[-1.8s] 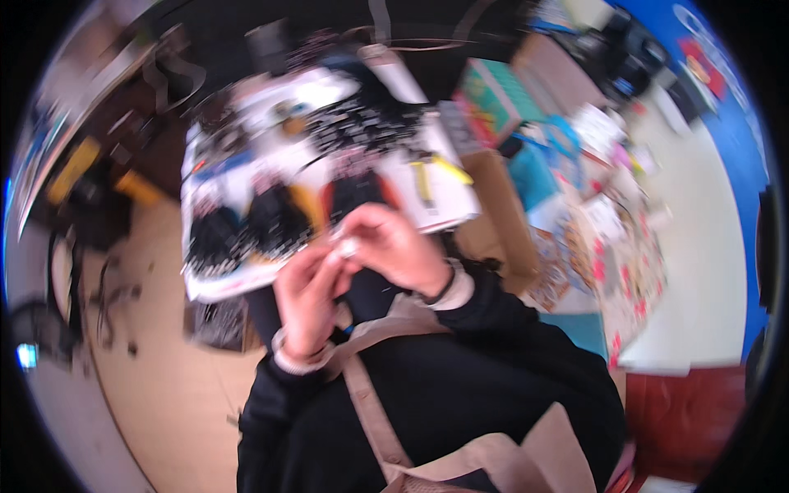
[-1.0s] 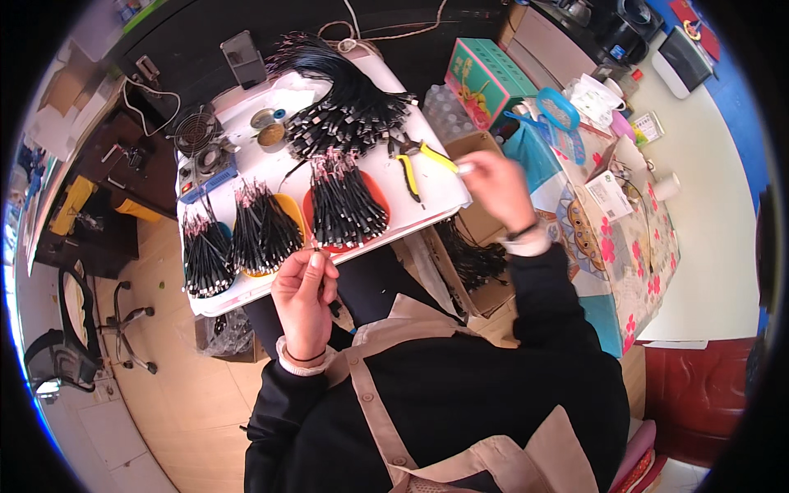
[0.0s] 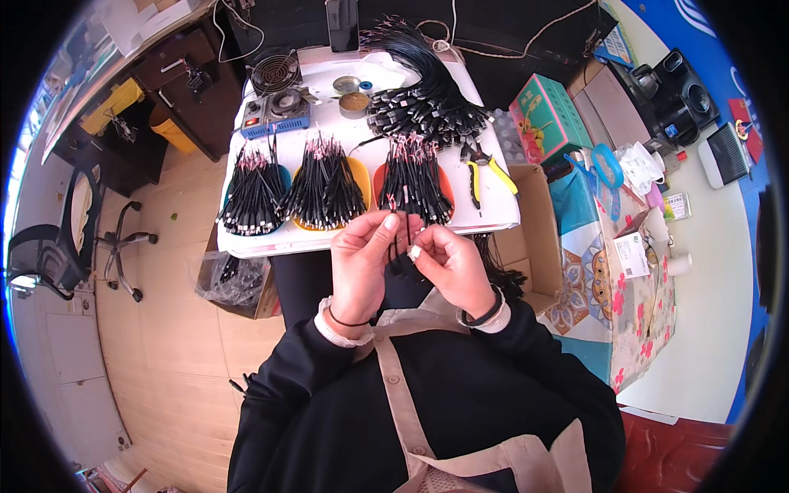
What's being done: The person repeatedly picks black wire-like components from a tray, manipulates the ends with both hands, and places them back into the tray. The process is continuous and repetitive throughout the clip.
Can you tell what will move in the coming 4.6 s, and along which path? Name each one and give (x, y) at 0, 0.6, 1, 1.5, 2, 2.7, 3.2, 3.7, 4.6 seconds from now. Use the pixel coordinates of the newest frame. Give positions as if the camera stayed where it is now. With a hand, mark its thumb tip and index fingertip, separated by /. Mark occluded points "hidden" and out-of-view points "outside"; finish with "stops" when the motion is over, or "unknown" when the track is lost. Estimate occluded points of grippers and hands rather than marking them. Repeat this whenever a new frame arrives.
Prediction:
bunch of short black cables: (394, 246) (405, 236) (405, 239) (397, 232) (395, 227) (370, 218) (352, 215) (312, 237) (369, 244)
long black USB cable: hidden hidden hidden hidden hidden (442, 71) (424, 115) (343, 254) (367, 251)
left hand: (389, 220)/(401, 216) (404, 240)/(409, 228) (401, 241)/(414, 235) (395, 237)/(404, 239) (391, 229)/(403, 234) (369, 217)/(379, 221) (347, 198)/(364, 196) (310, 231)/(321, 221) (361, 247)/(377, 238)
right hand: (411, 252)/(414, 252) (420, 226)/(417, 218) (423, 226)/(415, 223) (418, 189)/(409, 185) (463, 102)/(461, 100) (436, 68)/(443, 75) (427, 105)/(428, 109) (364, 278)/(359, 268) (384, 237)/(377, 226)

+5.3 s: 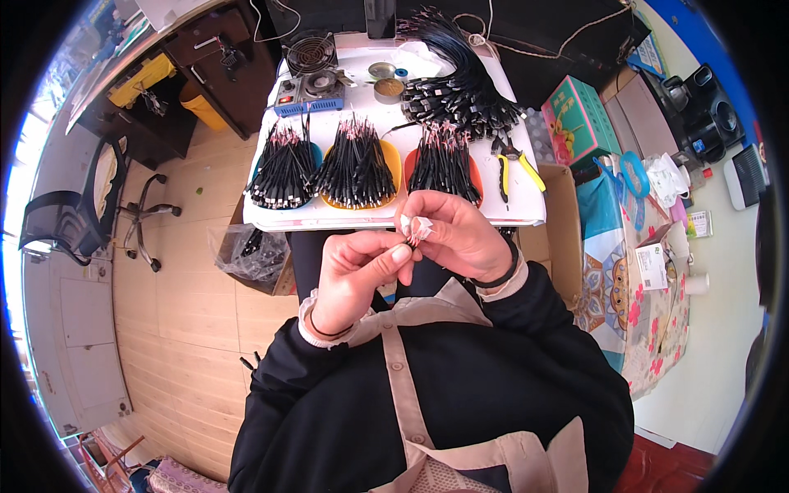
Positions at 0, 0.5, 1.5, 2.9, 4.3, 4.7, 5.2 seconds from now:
bunch of short black cables: (408, 246) (405, 234) (412, 253) (404, 262) (413, 278) (415, 274) (416, 252)
long black USB cable: (404, 250) (402, 237) (406, 255) (400, 263) (410, 278) (412, 275) (413, 252)
left hand: (403, 250)/(418, 248) (401, 242)/(413, 237) (408, 260)/(409, 262) (398, 263)/(405, 262) (405, 277)/(412, 274) (408, 272)/(420, 271) (412, 258)/(422, 252)
right hand: (421, 224)/(405, 222) (439, 183)/(423, 211) (435, 252)/(432, 241) (438, 252)/(437, 244) (433, 273)/(423, 277) (429, 268)/(430, 261) (430, 253)/(435, 246)

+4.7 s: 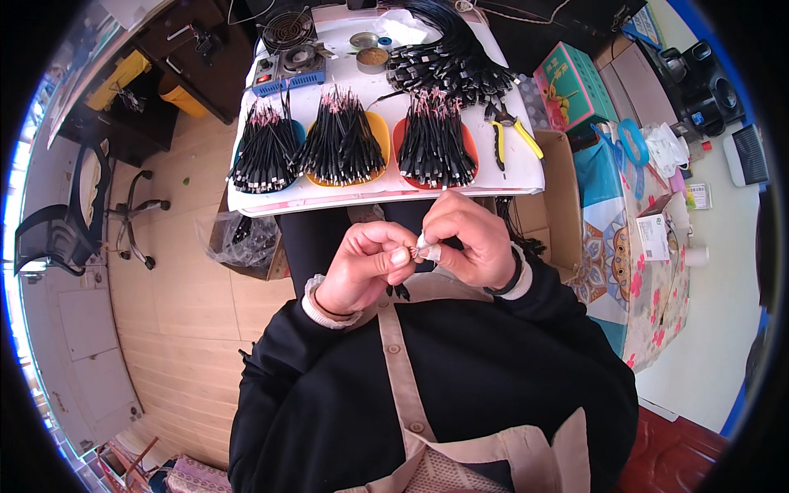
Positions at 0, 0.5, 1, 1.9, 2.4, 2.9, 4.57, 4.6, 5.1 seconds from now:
bunch of short black cables: (411, 254) (411, 229) (385, 31) (365, 55) (288, 55) (290, 55) hidden hidden hidden
long black USB cable: (407, 255) (407, 229) (363, 167) (335, 222) (345, 211) (343, 213) hidden hidden hidden
left hand: (402, 252)/(415, 249) (406, 236)/(417, 228) (382, 35)/(381, 36) (368, 63)/(365, 63) (290, 59)/(288, 57) (286, 65)/(282, 67) (272, 137)/(258, 142) (273, 137)/(259, 141) (260, 115)/(260, 124)
right hand: (425, 246)/(426, 239) (425, 229)/(431, 222) (430, 208)/(421, 205) (426, 221)/(415, 214) (413, 233)/(402, 230) (410, 233)/(401, 229) (531, 172)/(530, 176) (535, 172)/(534, 176) (433, 134)/(426, 134)

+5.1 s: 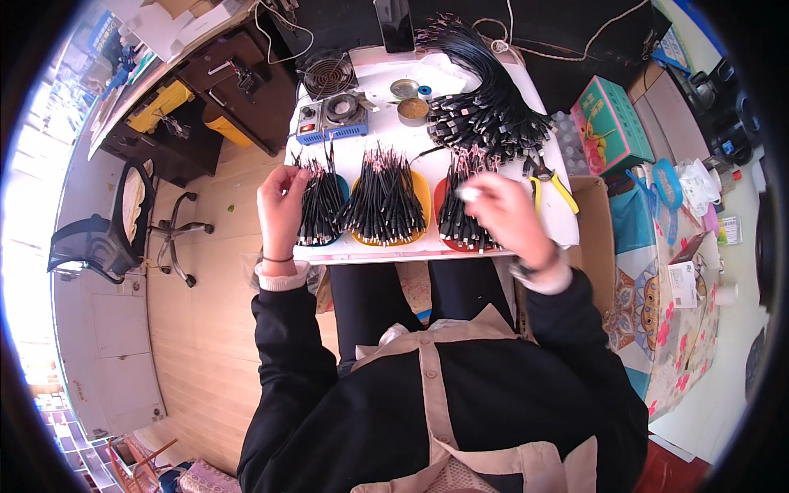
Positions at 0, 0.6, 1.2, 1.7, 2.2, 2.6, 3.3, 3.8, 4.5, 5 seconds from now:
bunch of short black cables: (300, 179) (338, 241) (361, 285) (406, 290) (419, 280) (418, 292) (375, 280) (371, 271) (404, 272) (412, 267)
left hand: (305, 171)/(305, 179) (330, 242)/(340, 243) (340, 262)/(354, 251) (395, 271)/(414, 264) (408, 282)/(424, 281) (408, 295)/(426, 299) (372, 293)/(381, 280) (357, 282)/(370, 276) (390, 237)/(402, 234) (394, 229)/(410, 224)
right hand: (471, 198)/(465, 197) (407, 168)/(413, 178) (378, 288)/(385, 284) (417, 298)/(427, 288) (436, 273)/(431, 263) (429, 284)/(425, 275) (369, 272)/(373, 270) (381, 266)/(377, 253) (497, 198)/(507, 204) (502, 197)/(510, 203)

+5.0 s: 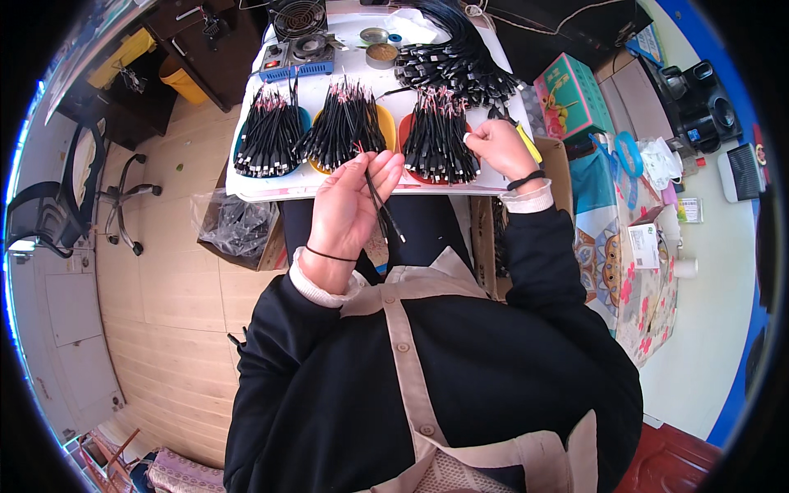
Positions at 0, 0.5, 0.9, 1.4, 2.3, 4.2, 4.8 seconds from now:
bunch of short black cables: (376, 197) (381, 198) (411, 187) (425, 179) (402, 176) (387, 186) (403, 191)
long black USB cable: hidden hidden hidden hidden hidden (413, 178) (403, 194)
left hand: (358, 156)/(375, 152) (363, 152)/(381, 152) (401, 162)/(418, 158) (421, 184)/(429, 172) (398, 180)/(408, 189) (379, 187)/(398, 190) (395, 191)/(409, 188)
right hand: (467, 139)/(475, 147) (472, 163)/(472, 168) (420, 210)/(430, 207) (442, 174)/(438, 167) (473, 72)/(469, 77) (434, 160)/(428, 150) (426, 181)/(419, 183)

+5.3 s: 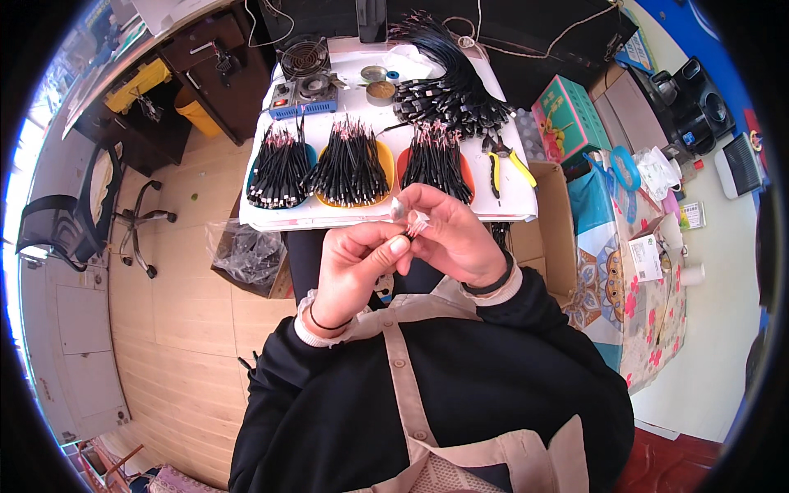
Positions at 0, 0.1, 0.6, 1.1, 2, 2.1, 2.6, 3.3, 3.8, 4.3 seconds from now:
bunch of short black cables: (407, 235) (409, 237) (402, 233) (397, 252) (405, 254) (407, 255) (410, 259) (403, 276) (401, 278) (406, 273)
long black USB cable: (404, 239) (406, 241) (398, 237) (392, 255) (401, 256) (402, 258) (406, 261) (399, 276) stops
left hand: (402, 240)/(416, 238) (404, 243)/(418, 239) (400, 237)/(410, 238) (390, 257)/(398, 265) (397, 262)/(398, 257) (397, 264)/(399, 256) (404, 268)/(404, 260) (398, 280)/(406, 276) (392, 282)/(401, 278) (400, 277)/(405, 271)
right hand: (412, 218)/(395, 210) (414, 223)/(399, 212) (406, 223)/(423, 229) (428, 258)/(423, 232) (432, 258)/(425, 244) (427, 255)/(425, 244) (432, 264)/(429, 250) (424, 274)/(418, 267) (426, 279)/(420, 266) (422, 270)/(416, 267)

